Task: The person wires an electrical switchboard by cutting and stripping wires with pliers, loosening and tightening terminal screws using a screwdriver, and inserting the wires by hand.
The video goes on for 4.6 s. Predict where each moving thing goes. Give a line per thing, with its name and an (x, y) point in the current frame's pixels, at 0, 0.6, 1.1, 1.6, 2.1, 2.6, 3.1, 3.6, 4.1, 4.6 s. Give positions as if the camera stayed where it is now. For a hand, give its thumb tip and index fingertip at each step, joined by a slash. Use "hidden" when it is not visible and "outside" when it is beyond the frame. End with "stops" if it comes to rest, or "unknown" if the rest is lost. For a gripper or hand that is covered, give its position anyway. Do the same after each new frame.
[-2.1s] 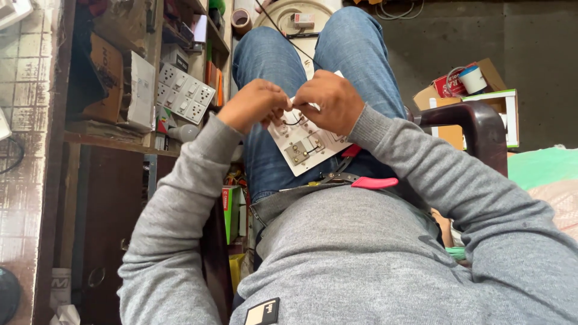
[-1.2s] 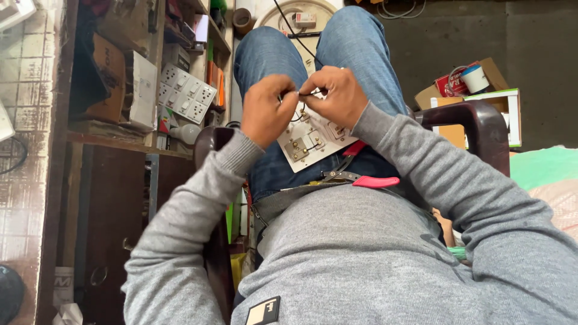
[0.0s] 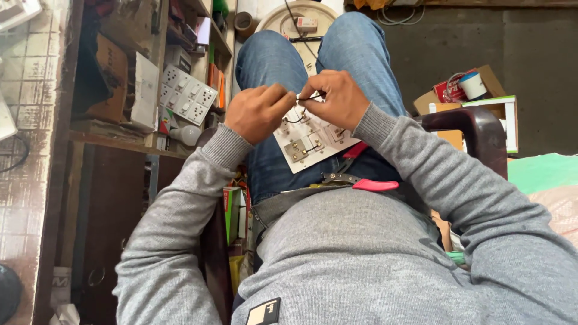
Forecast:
white switchboard with exposed terminals: (312, 124) (309, 123) (300, 98) (310, 117) (312, 111) (311, 110) (311, 108) (311, 106) (313, 107) (311, 113)
long black wire: (306, 44) (304, 96) (270, 66) (293, 56) (314, 54) (317, 55) (317, 57) (321, 56) (320, 57) (292, 59)
left hand: (285, 102)/(292, 95) (309, 92)/(310, 90) (298, 129)/(302, 121) (308, 118)/(321, 104) (309, 122)/(306, 127) (310, 135)/(311, 128) (316, 138)/(311, 126) (313, 134)/(311, 124) (316, 134)/(310, 127) (296, 123)/(280, 76)
right hand: (302, 103)/(306, 97) (302, 103)/(304, 99) (301, 95)/(300, 88) (327, 112)/(324, 103) (325, 128)/(324, 121) (333, 133)/(334, 129) (328, 134)/(328, 130) (329, 130)/(327, 127) (322, 130)/(323, 122) (319, 191)/(316, 183)

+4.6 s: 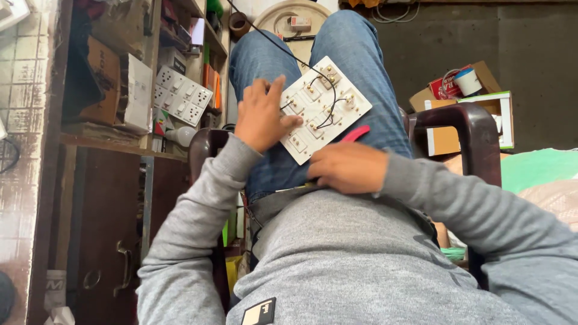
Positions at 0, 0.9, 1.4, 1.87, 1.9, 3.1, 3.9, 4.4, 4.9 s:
white switchboard with exposed terminals: (312, 110) (290, 91) (286, 95) stops
long black wire: (294, 57) (282, 46) (278, 48) stops
yellow screwdriver: (307, 185) (322, 103) (299, 102) (298, 105) (298, 105) hidden hidden hidden hidden
left hand: (298, 121)/(282, 73) (298, 118)/(293, 106) stops
right hand: (321, 188)/(318, 181) (333, 121)/(327, 106) (322, 96)/(308, 99) (316, 98)/(307, 100) (316, 98)/(308, 101) (299, 107)/(301, 94) (302, 112)/(301, 101) (301, 105)/(295, 105) (308, 105)/(290, 108)

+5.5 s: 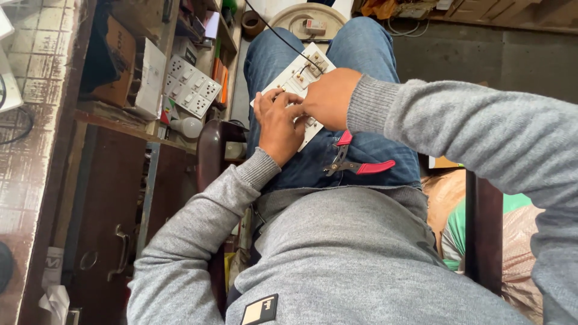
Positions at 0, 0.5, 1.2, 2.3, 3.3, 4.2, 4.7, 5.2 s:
white switchboard with exposed terminals: (304, 96) (306, 96) (307, 94) (323, 108) (340, 111) stops
long black wire: (294, 49) (296, 48) (295, 46) (208, 100) (341, 70) (353, 66) (312, 27) (313, 30)
red-handled wire stripper pliers: (350, 160) (350, 160) (350, 160) (350, 160) (356, 164) (386, 177) (397, 100) (384, 94)
yellow screwdriver: hidden hidden (335, 126) (366, 61) (319, 189) stops
left hand: (305, 118)/(308, 113) (304, 117)/(304, 105) (281, 86)/(274, 71) (273, 100)/(267, 102) (324, 94)/(332, 82) (360, 52)/(358, 48) (373, 64)/(373, 59) (377, 62)/(374, 56)
right hand: (327, 114)/(317, 114) (330, 118)/(326, 110) (343, 125)/(349, 127) (358, 72)/(358, 56) (388, 187)/(340, 146) (400, 196)/(373, 158) (401, 123)/(390, 96) (385, 116)/(383, 81)

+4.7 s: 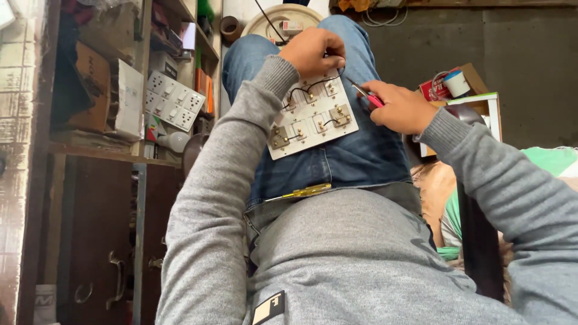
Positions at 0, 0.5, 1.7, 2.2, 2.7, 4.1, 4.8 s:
long black wire: (278, 34) (279, 37) (212, 111) (219, 122) (216, 122) (222, 108) (231, 97)
red-handled wire stripper pliers: (368, 96) (356, 91) (379, 69) (351, 83) (335, 85) (352, 66) (325, 86)
left hand: (341, 63)/(341, 59) (345, 61)/(341, 56) (292, 69)/(295, 85) (292, 84)/(301, 97) (296, 90)/(307, 86) (290, 84)/(297, 72) (305, 87)/(311, 81)
right hand: (376, 117)/(363, 92) (359, 113)/(354, 79) (376, 78)/(367, 58) (362, 121)/(336, 70) (345, 110)/(336, 72) (363, 91)/(356, 61) (338, 97)/(329, 74)

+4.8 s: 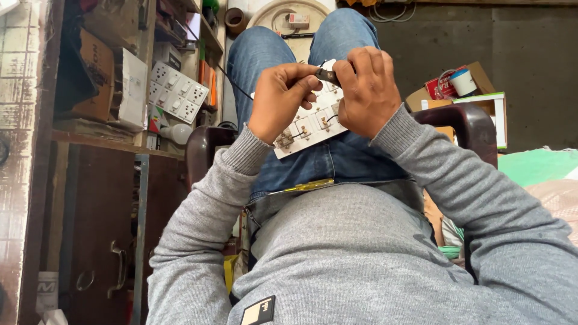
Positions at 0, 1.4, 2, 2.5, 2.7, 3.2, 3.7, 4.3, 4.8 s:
long black wire: (238, 87) (246, 76) (252, 76) (232, 77) (238, 63) (345, 37) (318, 62) (327, 39) (328, 38)
red-handled wire stripper pliers: (335, 78) (339, 71) (339, 72) (351, 104) (349, 169) (357, 167) stops
left hand: (314, 78)/(321, 72) (321, 74)/(321, 67) (341, 80)/(317, 77) (307, 45)/(300, 49) (313, 45)/(318, 43) (326, 48)/(321, 43) (300, 82)/(300, 78) (288, 89)/(288, 85) (295, 83)/(291, 92)
right hand: (347, 89)/(339, 65) (350, 85)/(342, 60) (350, 86)/(346, 70) (366, 127)/(361, 103) (332, 188)/(332, 153) (373, 44)/(369, 43) (330, 67)/(331, 60) (301, 87)/(299, 82) (306, 87)/(306, 83)

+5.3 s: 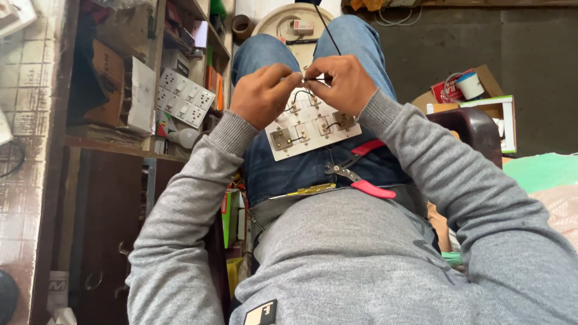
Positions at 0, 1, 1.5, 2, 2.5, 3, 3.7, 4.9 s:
long black wire: (334, 44) (339, 47) (318, 84) (310, 80) (252, 84) (256, 79) (257, 79) (260, 75)
left hand: (290, 85)/(298, 76) (294, 88)/(291, 78) (300, 86)/(299, 99) (316, 84)/(330, 52) (323, 88)/(321, 82) (325, 92)/(323, 89) stops
right hand: (306, 87)/(309, 77) (308, 87)/(310, 80) (307, 89)/(309, 81) (320, 82)/(319, 76) (333, 84)/(335, 78) (340, 85)/(344, 79) (336, 87)/(334, 80) (333, 87)/(334, 80)

